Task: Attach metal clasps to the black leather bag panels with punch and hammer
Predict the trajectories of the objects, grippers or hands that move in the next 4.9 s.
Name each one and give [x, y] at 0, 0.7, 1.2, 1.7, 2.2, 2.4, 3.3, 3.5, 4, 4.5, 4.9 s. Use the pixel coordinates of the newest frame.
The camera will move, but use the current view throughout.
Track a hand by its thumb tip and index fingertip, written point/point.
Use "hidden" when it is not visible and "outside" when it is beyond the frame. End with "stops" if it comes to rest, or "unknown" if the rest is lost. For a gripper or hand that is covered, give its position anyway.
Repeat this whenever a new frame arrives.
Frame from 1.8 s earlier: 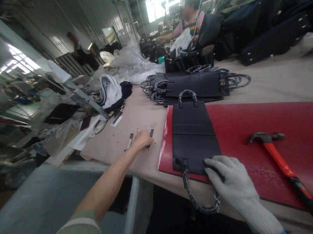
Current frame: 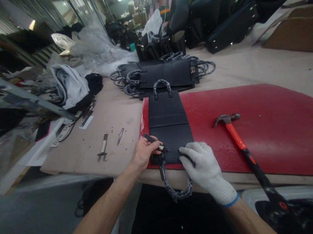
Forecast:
left hand: [163, 142]/[156, 139] [170, 149]/[166, 147] [167, 149]/[164, 146] [166, 147]/[164, 144] [167, 146]/[164, 142] [166, 145]/[163, 142] [162, 146]/[160, 140] [162, 148]/[160, 141] [164, 143]/[159, 138] [161, 144]/[161, 137] [163, 147]/[163, 142]

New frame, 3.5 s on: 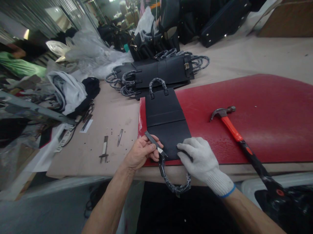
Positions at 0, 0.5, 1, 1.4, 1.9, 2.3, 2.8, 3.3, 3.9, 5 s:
flat dark metal punch: [154, 142] [154, 139] [153, 139] [155, 140] [157, 144] [158, 145] [159, 146] [161, 146] [166, 145] [164, 145]
claw hammer with red and black handle: [241, 140] [241, 140] [241, 140] [241, 140] [241, 140] [241, 140] [241, 140] [241, 140] [252, 143] hidden
left hand: [159, 145]/[157, 139] [161, 141]/[156, 136] [159, 142]/[158, 135] [161, 145]/[160, 140] [163, 147]/[164, 144] [164, 147]/[165, 145] [165, 148]/[166, 147] [165, 148]/[167, 146] [168, 150]/[170, 148] [169, 151]/[173, 148]
right hand: [180, 151]/[178, 147] [181, 151]/[178, 147] [181, 151]/[178, 147] [181, 151]/[178, 146] [181, 151]/[178, 146] [181, 151]/[178, 146] [181, 151]/[178, 146] [205, 143]/[204, 136] [247, 143]/[244, 137] unknown

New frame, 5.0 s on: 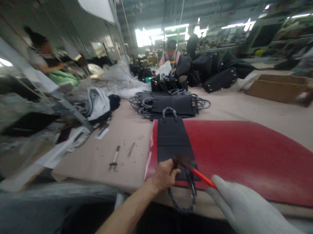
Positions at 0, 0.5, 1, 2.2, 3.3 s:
flat dark metal punch: [175, 165] [174, 165] [174, 165] [168, 166] [176, 165]

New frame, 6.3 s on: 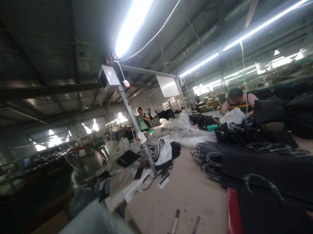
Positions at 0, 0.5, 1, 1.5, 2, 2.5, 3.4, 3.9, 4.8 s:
thin round metal punch: [196, 225] [196, 225] [196, 225] [196, 225] [197, 225] outside outside outside outside

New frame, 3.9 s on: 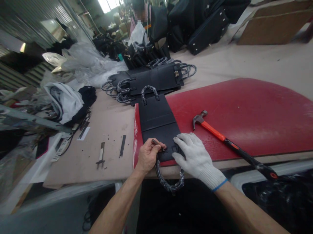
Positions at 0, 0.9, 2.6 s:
claw hammer with red and black handle: [224, 139] [230, 139] [215, 141]
left hand: [160, 143]/[161, 145] [164, 149]/[168, 151] [164, 149]/[168, 150]
right hand: [175, 152]/[174, 140] [233, 141]/[230, 140] [213, 139]/[214, 134]

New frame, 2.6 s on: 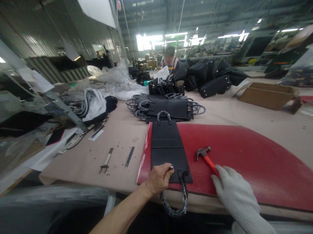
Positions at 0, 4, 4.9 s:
claw hammer with red and black handle: [218, 174] [212, 163] [212, 165]
black leather bag panel with metal clasp: [170, 107] [170, 107] [173, 113]
left hand: [171, 170]/[174, 172] [175, 126]/[176, 123] [189, 130]/[190, 134]
right hand: [215, 172]/[216, 168] [214, 168]/[213, 160] unknown

